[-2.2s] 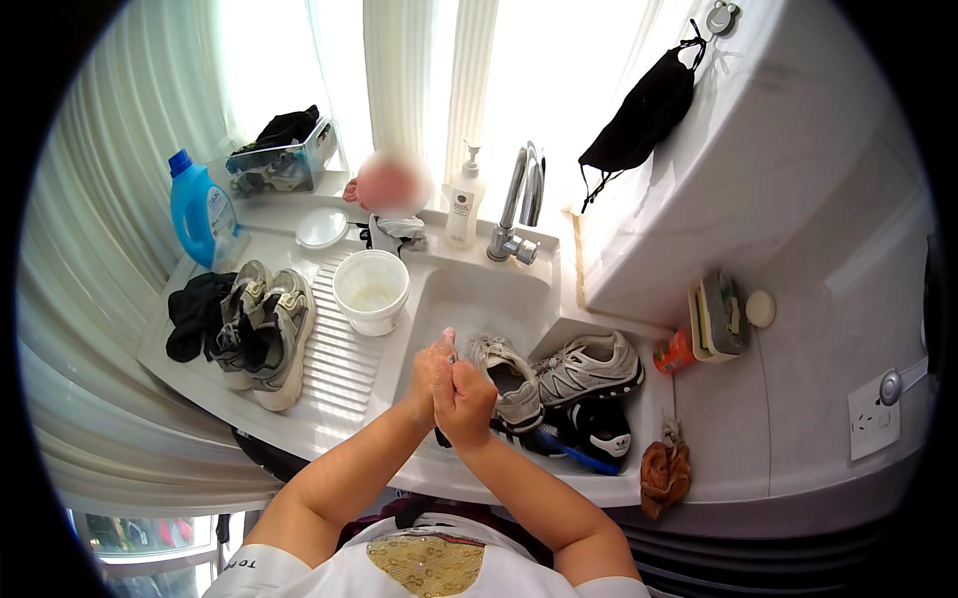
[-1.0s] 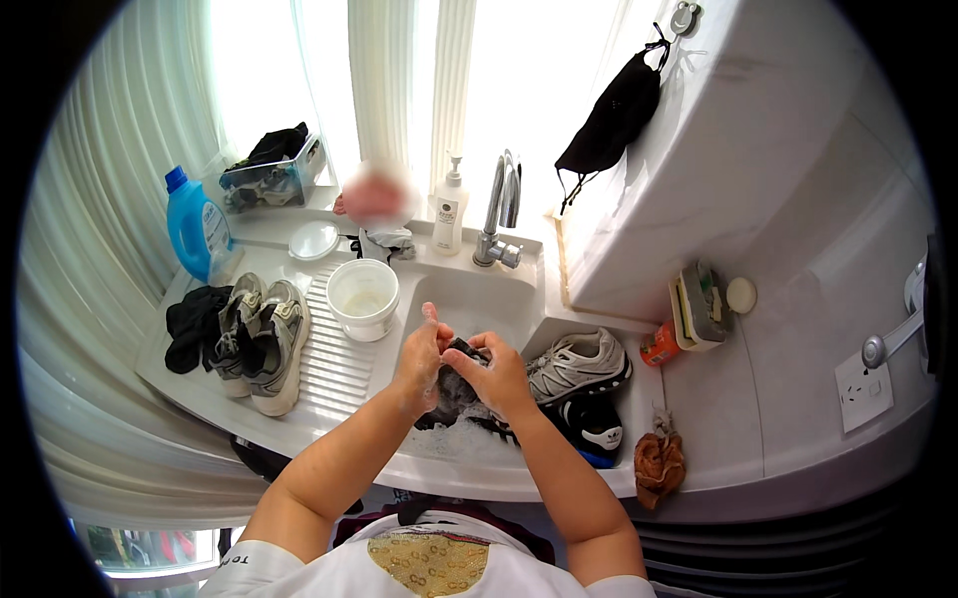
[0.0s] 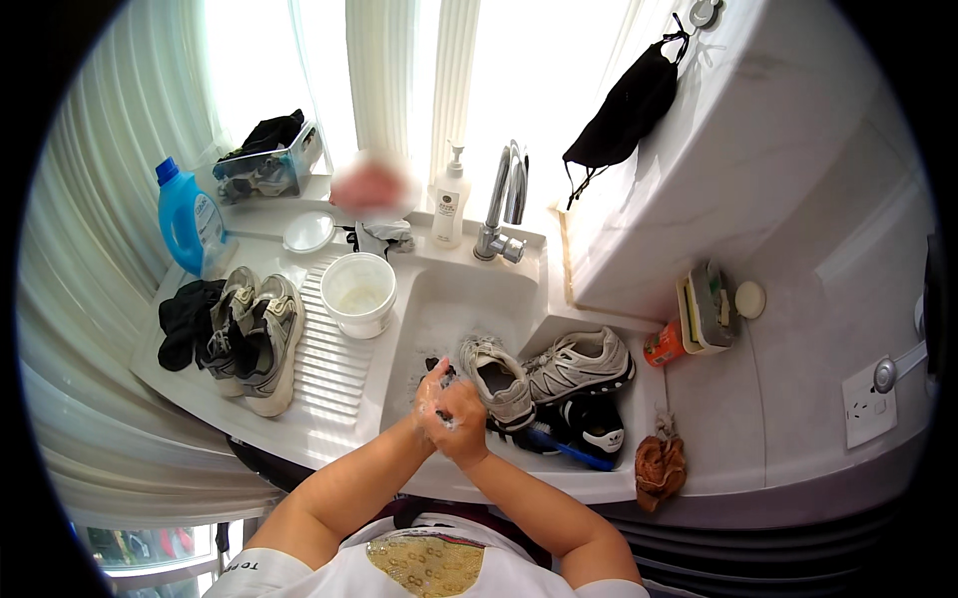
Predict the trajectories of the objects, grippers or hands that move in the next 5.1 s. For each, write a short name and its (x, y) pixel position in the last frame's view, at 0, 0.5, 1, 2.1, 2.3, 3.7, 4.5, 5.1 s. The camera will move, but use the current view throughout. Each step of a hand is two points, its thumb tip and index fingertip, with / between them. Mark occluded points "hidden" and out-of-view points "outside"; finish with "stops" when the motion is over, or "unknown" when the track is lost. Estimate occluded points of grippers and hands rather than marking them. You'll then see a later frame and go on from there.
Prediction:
black soapy cloth: (445, 395) (458, 383) (470, 380) (458, 377) (456, 369) (472, 397) (476, 396) (474, 383)
left hand: (444, 365)/(452, 382) (468, 370)/(477, 377) (467, 350)/(481, 359) (458, 370)/(467, 377) (466, 376)/(479, 379) (472, 369)/(486, 373) (477, 394)/(476, 389) (441, 344)/(447, 342)
right hand: (476, 368)/(485, 377) (461, 376)/(473, 385) (490, 381)/(494, 375) (453, 380)/(468, 392) (458, 384)/(466, 389) (473, 376)/(484, 382) (494, 359)/(504, 366) (505, 405)/(494, 382)

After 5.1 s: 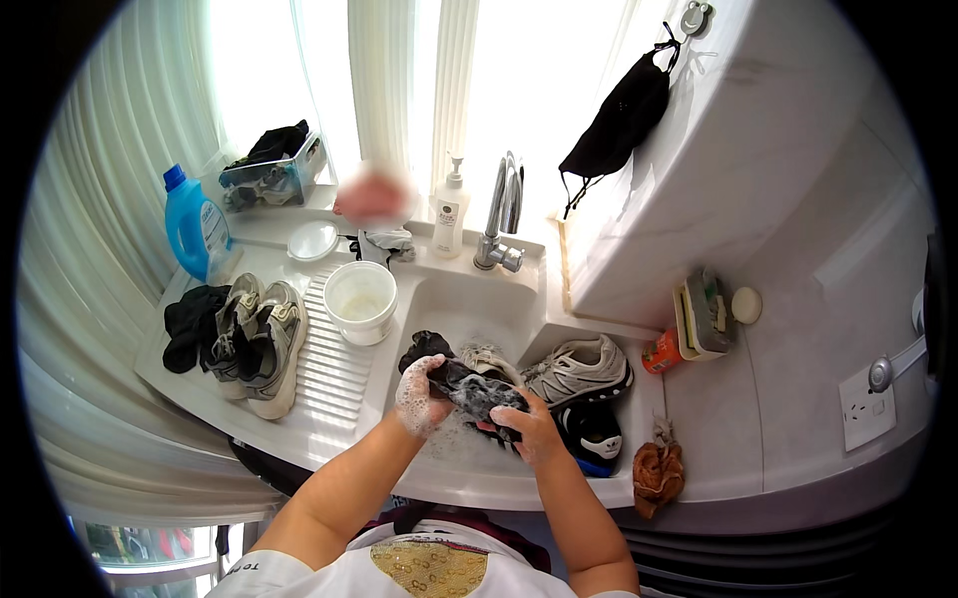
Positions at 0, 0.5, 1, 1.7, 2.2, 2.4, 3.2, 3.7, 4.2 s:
black soapy cloth: (470, 390) (450, 412) (448, 389) (438, 416) (459, 389) (458, 396) (450, 406) (485, 383) (465, 377)
left hand: (438, 352)/(444, 350) (442, 369)/(464, 384) (432, 358)/(465, 376) (443, 374)/(458, 378) (450, 367)/(470, 379) (446, 373)/(468, 384) (466, 370)/(476, 378) (467, 375)/(486, 386) (424, 339)/(451, 353)
right hand: (500, 411)/(490, 389) (444, 422)/(453, 405) (456, 400)/(466, 399) (434, 416)/(442, 406) (452, 396)/(457, 386) (447, 408)/(453, 397) (470, 385)/(480, 376) (474, 380)/(484, 379) (517, 371)/(519, 371)

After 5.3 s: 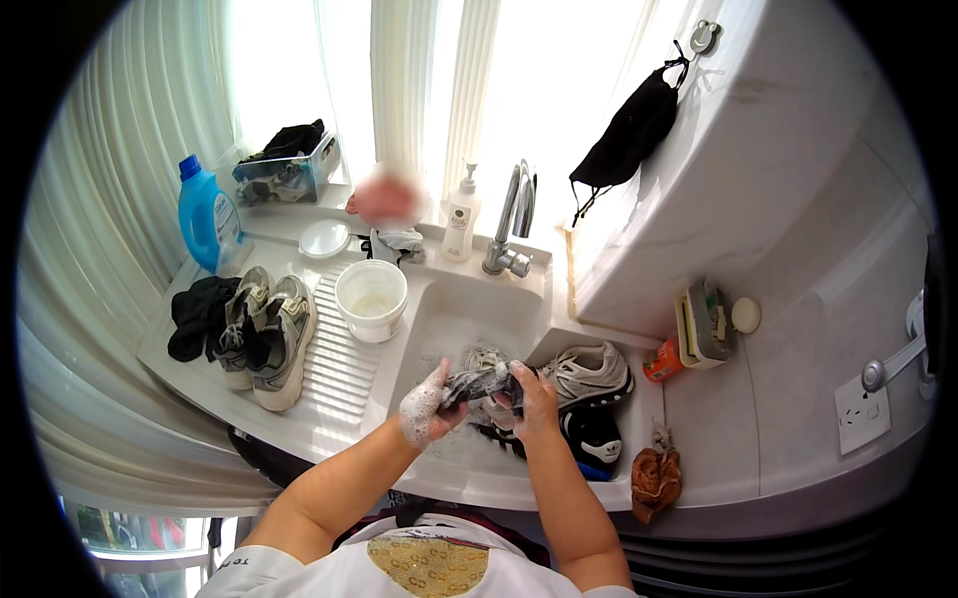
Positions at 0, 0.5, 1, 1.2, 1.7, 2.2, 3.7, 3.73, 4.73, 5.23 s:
black soapy cloth: (479, 386) (443, 406) (466, 391) (446, 412) (466, 395) (476, 393) (466, 380) (465, 381) stops
left hand: (446, 359)/(464, 373) (452, 369)/(473, 380) (460, 382)/(469, 384) (453, 380)/(462, 387) (461, 377)/(474, 384) (467, 378)/(481, 386) (428, 338)/(456, 356) (421, 334)/(449, 354) (446, 352)/(459, 361) (443, 339)/(463, 353)
right hand: (512, 370)/(503, 367) (451, 398)/(463, 392) (453, 399)/(460, 390) (440, 407)/(447, 394) (468, 386)/(472, 381) (455, 400)/(462, 392) (512, 363)/(516, 381) (512, 366)/(518, 384) (485, 419)/(482, 394) (493, 396)/(495, 383)

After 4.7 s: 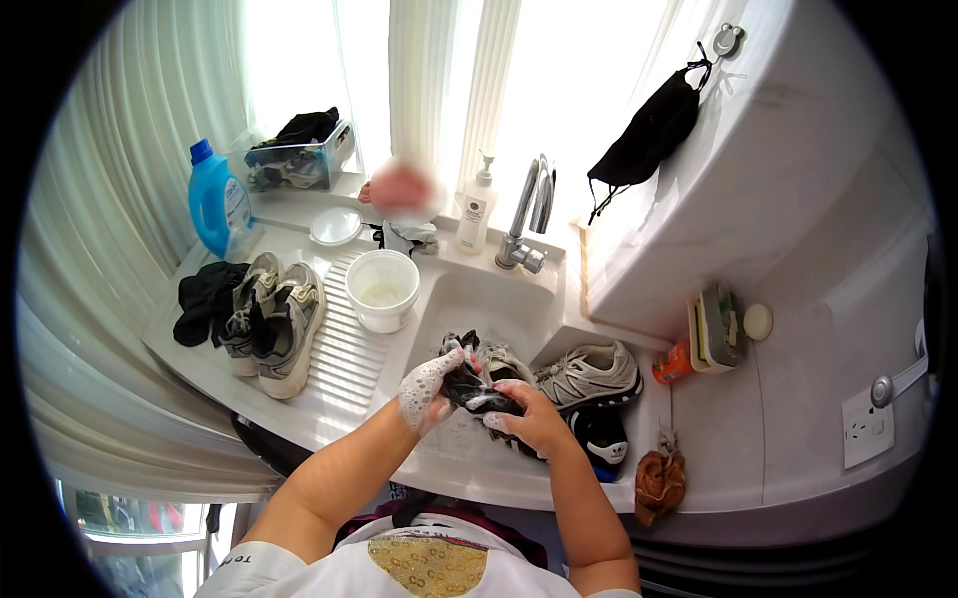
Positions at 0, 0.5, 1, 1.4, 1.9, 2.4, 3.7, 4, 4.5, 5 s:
black soapy cloth: (473, 387) (474, 383) (458, 397) (469, 408) (459, 382) (492, 383) (488, 396) (492, 398) (467, 371) (487, 375)
left hand: (454, 345)/(467, 354) (452, 332)/(472, 347) (474, 381)/(484, 386) (475, 374)/(494, 381) (473, 373)/(481, 377) (471, 332)/(471, 338) (499, 379)/(507, 383) (503, 378)/(514, 381) (500, 374)/(513, 375) (490, 362)/(474, 356)
right hand: (491, 415)/(489, 389) (501, 392)/(503, 379) (463, 392)/(473, 397) (485, 367)/(489, 371) (466, 377)/(475, 381) (526, 384)/(526, 390) (496, 375)/(507, 371) (501, 372)/(513, 370) (486, 384)/(500, 381) (509, 368)/(521, 374)

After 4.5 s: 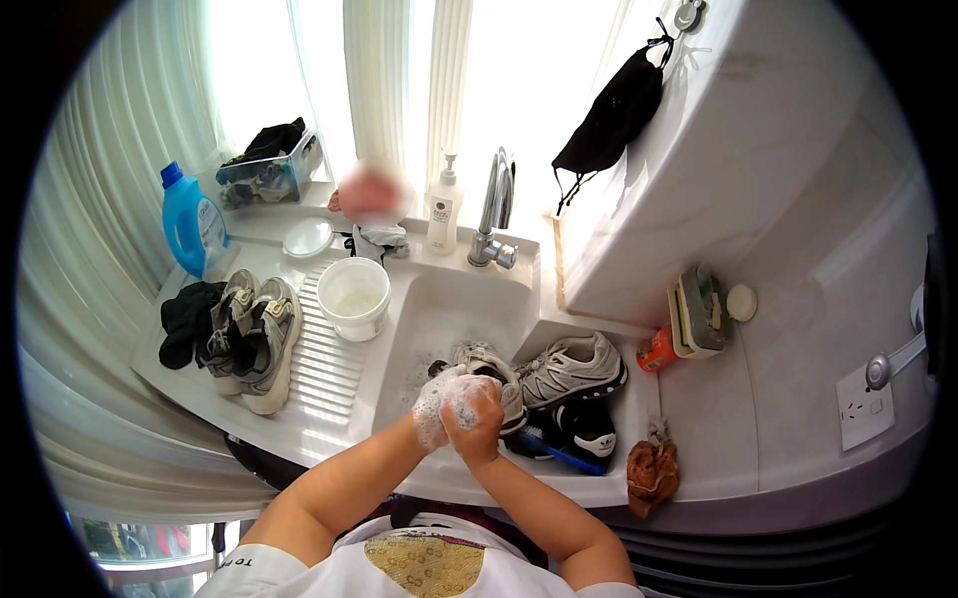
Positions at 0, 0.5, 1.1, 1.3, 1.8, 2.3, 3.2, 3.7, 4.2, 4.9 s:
black soapy cloth: (446, 374) (467, 376) (472, 377) (474, 374) (474, 380) (468, 377) (479, 392) (475, 361) (449, 371) (471, 370)
left hand: (479, 375)/(492, 375) (468, 363)/(452, 357) (470, 372)/(466, 355) (467, 363)/(467, 351) (460, 370)/(457, 366) (458, 359)/(451, 349) (466, 386)/(469, 371) (459, 356)/(467, 349) (433, 335)/(449, 333) (454, 356)/(469, 357)
right hand: (466, 385)/(480, 381) (489, 367)/(503, 373) (506, 358)/(501, 349) (505, 356)/(498, 349) (489, 360)/(491, 350) (492, 357)/(491, 352) (505, 359)/(498, 361) (466, 379)/(471, 362) (492, 363)/(492, 360) (468, 377)/(475, 366)

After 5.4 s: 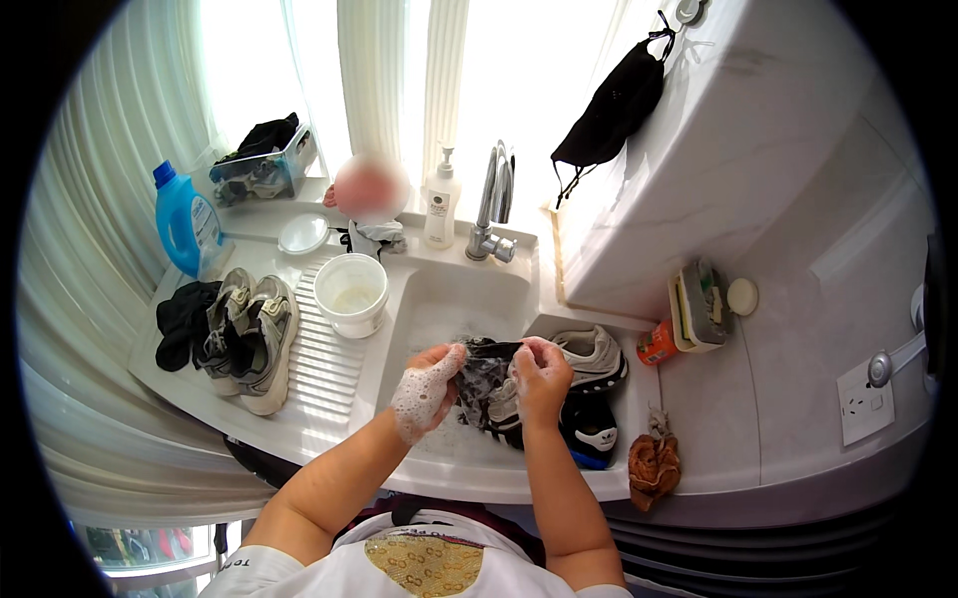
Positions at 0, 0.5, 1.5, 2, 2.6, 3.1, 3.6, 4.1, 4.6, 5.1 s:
black soapy cloth: (482, 377) (466, 395) (438, 431) (458, 398) (468, 378) (443, 389) (461, 401) (456, 391) (451, 431) (458, 425)
left hand: (456, 348)/(471, 351) (463, 346)/(469, 362) (450, 337)/(456, 355) (429, 327)/(450, 351) (462, 358)/(462, 353) (467, 371)/(465, 352) (430, 320)/(435, 344) (451, 335)/(456, 355) (466, 386)/(465, 339) (478, 384)/(463, 356)
right hand: (522, 352)/(522, 347) (470, 348)/(475, 366) (447, 360)/(454, 372) (495, 335)/(484, 355) (484, 348)/(486, 346) (439, 363)/(457, 358) (476, 343)/(479, 349) (466, 346)/(474, 362) (465, 342)/(466, 361) (463, 339)/(464, 353)

